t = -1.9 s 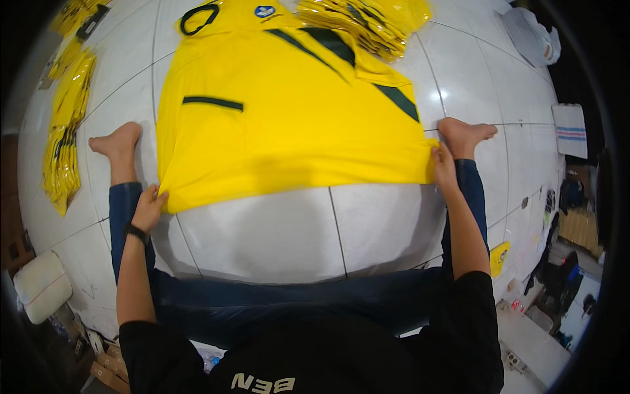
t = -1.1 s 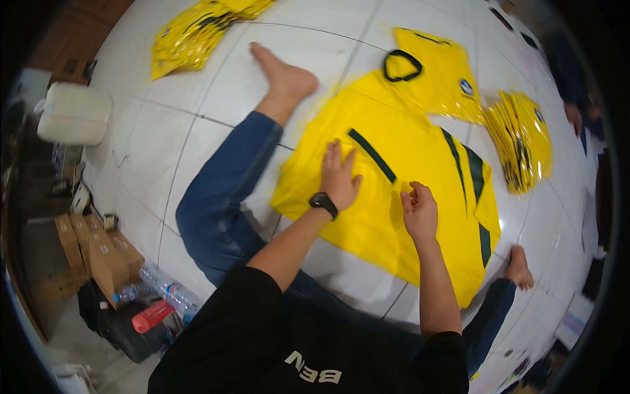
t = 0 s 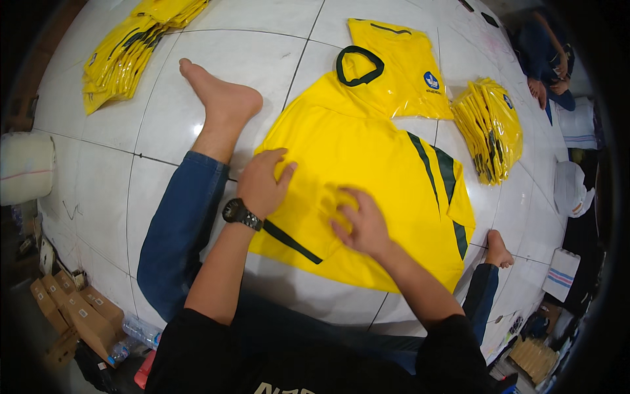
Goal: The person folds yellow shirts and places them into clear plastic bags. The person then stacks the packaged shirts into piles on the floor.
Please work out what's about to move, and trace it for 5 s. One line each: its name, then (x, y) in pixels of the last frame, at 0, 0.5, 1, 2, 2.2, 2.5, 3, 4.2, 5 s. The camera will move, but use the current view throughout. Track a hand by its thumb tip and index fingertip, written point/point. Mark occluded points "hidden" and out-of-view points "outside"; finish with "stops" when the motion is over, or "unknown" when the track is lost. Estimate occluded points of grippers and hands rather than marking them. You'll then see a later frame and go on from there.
yellow shirt with dark green trim: (359, 187) (356, 187) (376, 220) (376, 232) (365, 229) (359, 223) (369, 228) (391, 238) (416, 245)
left hand: (298, 168)/(283, 155) (297, 124)/(296, 132) (270, 113)/(273, 116) (246, 125)/(241, 114) (262, 138)/(250, 122) (272, 203)/(257, 207) (272, 198)/(265, 206) (339, 216)/(340, 205) (466, 216)/(464, 210)
right hand: (333, 221)/(340, 209) (374, 139)/(385, 112) (443, 214)/(449, 212) (453, 250)/(465, 236) (444, 235)/(461, 216) (438, 232)/(453, 218) (338, 231)/(336, 217) (456, 265)/(462, 252) (444, 271)/(452, 265)

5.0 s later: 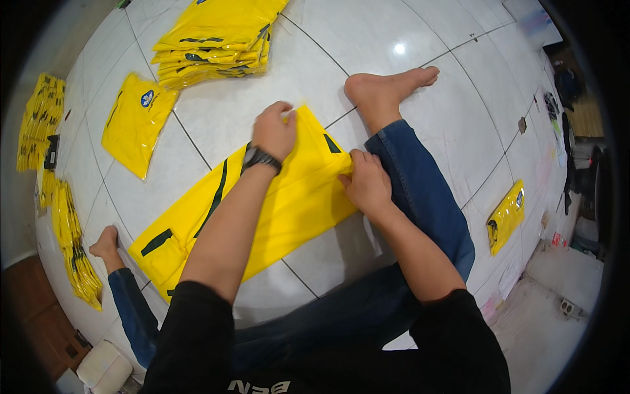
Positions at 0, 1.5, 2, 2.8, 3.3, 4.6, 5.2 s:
yellow shirt with dark green trim: (266, 202) (231, 221) (249, 216) (228, 215) (156, 207) (207, 196) (208, 196)
left hand: (290, 115)/(286, 111) (328, 213)/(319, 213) (327, 249)/(319, 236) (206, 258)/(198, 258) (153, 257)/(138, 247) (201, 251)/(191, 246) (177, 181)/(160, 165)
right hand: (347, 177)/(354, 159) (312, 158)/(296, 145) (391, 149)/(376, 143) (187, 161)/(186, 151) (159, 122)/(151, 111) (274, 201)/(278, 191) (197, 158)/(190, 133)

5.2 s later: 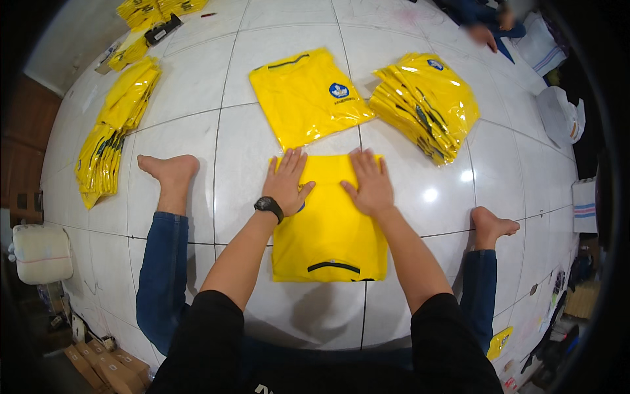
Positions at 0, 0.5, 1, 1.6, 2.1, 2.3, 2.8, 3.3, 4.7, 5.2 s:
yellow shirt with dark green trim: (329, 217) (330, 217) (334, 221) (334, 221) (334, 221) (334, 221) (332, 214) (328, 208) (338, 286) (336, 317)
clear plastic bag: hidden hidden hidden outside (461, 391) (500, 342) (218, 240) (204, 243) stops
left hand: (310, 182)/(303, 154) (315, 199)/(305, 163) (242, 215)/(239, 177) (222, 177)/(226, 142) (217, 178)/(223, 147) (335, 339)/(352, 283) (201, 235)/(196, 220) (285, 256)/(272, 245) (344, 393)/(355, 367) (325, 335)/(335, 284)
right hand: (345, 180)/(353, 155) (340, 191)/(352, 159) (434, 277)/(442, 258) outside (475, 384)/(467, 384) (488, 319)/(482, 315) (379, 267)/(383, 261) (377, 257)/(379, 249) (353, 348)/(387, 351) (339, 382)/(340, 330)

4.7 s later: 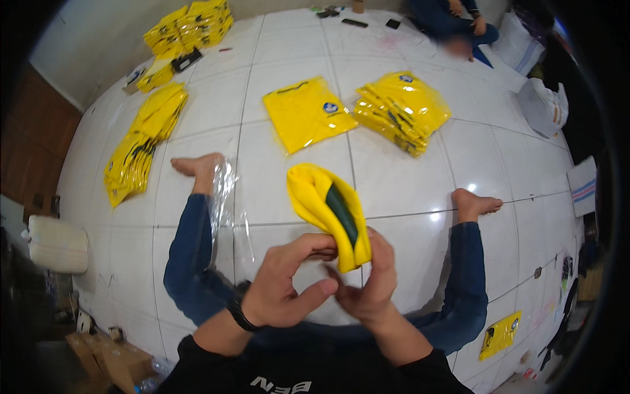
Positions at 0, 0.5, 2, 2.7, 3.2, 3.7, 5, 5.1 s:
yellow shirt with dark green trim: (330, 212) (331, 244) (413, 263) (392, 268) (363, 281) (343, 275) (334, 284) (342, 279)
clear plastic bag: (231, 209) (231, 209) (302, 179) (329, 187) (317, 183) (333, 188) (344, 206) (345, 193)
left hand: (335, 283)/(339, 244) (314, 204)/(320, 177) (344, 215)/(339, 210) (328, 237)/(328, 227) (329, 217)/(327, 218) (344, 225)/(343, 224) (367, 262)/(376, 242) (357, 245)/(353, 217)
right hand: (343, 258)/(363, 234) (332, 281)/(330, 232) (427, 259)/(423, 243) (399, 267)/(397, 247) (362, 278)/(367, 255) (344, 267)/(345, 251) (340, 274)/(340, 260) (345, 272)/(344, 259)

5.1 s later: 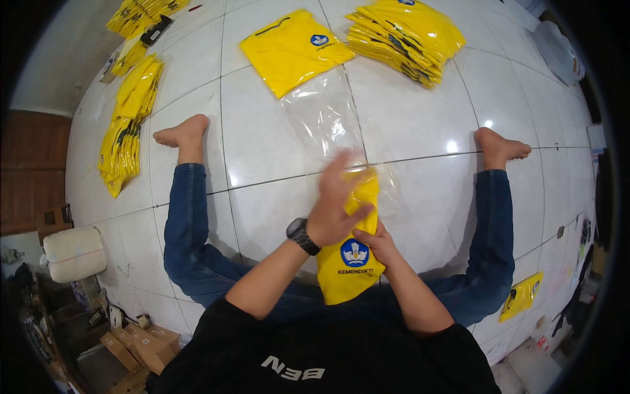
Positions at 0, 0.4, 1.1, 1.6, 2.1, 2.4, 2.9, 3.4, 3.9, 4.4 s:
yellow shirt with dark green trim: (351, 236) (357, 227) (348, 216) (353, 182) (392, 189) (386, 192) (354, 193) (344, 194) (334, 192) (347, 186)
clear plastic bag: (335, 143) (337, 157) (321, 159) (307, 155) (354, 156) (345, 149) (326, 162) (336, 162) (333, 164) (345, 167)
left hand: (361, 201)/(352, 168) (309, 189)/(327, 195) (290, 186)/(303, 195) (279, 183)/(282, 185) (380, 217)/(383, 198) (369, 195)/(371, 189) (331, 214)/(332, 208) (295, 190)/(285, 185) (281, 218)/(285, 221) (292, 208)/(294, 212)
right hand: (352, 231)/(350, 214) (363, 224)/(360, 208) (359, 226)/(354, 217) (374, 202)/(375, 191) (420, 229)/(426, 225) (386, 233)/(386, 229) (314, 185)/(315, 161) (349, 236)/(348, 212) (388, 216)/(388, 214) (400, 208)/(395, 211)

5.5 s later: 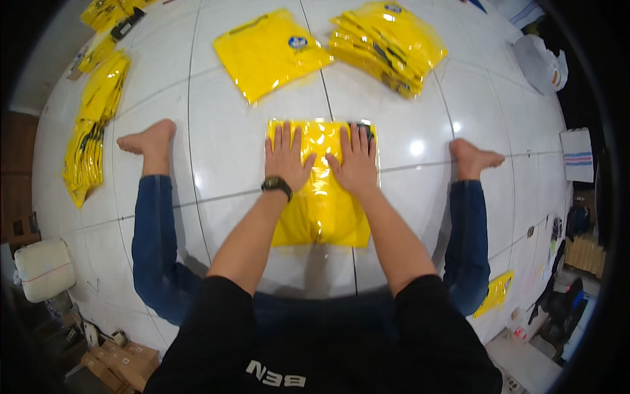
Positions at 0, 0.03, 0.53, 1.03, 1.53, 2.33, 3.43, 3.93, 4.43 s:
yellow shirt with dark green trim: (321, 183) (319, 184) (319, 172) (319, 179) (319, 179) (320, 186) (323, 159) stops
clear plastic bag: (321, 183) (319, 184) (319, 175) (320, 183) (320, 183) (320, 189) (323, 162) stops
thin adhesive backing strip: hidden hidden hidden hidden hidden hidden (318, 227) (425, 243) hidden
left hand: (312, 157)/(296, 130) (312, 156)/(295, 129) (321, 224)/(316, 188) (290, 270)/(287, 240) (281, 262)/(270, 238) (273, 223)/(261, 209) (285, 226)/(291, 192) (281, 228)/(286, 194) (267, 240)/(275, 234)
right hand: (330, 157)/(346, 130) (329, 156)/(346, 128) (326, 213)/(333, 181) (338, 271)/(349, 243) (355, 260)/(371, 234) (372, 222)/(380, 212) (293, 244)/(290, 240) (467, 245)/(467, 241) (383, 238)/(379, 230)

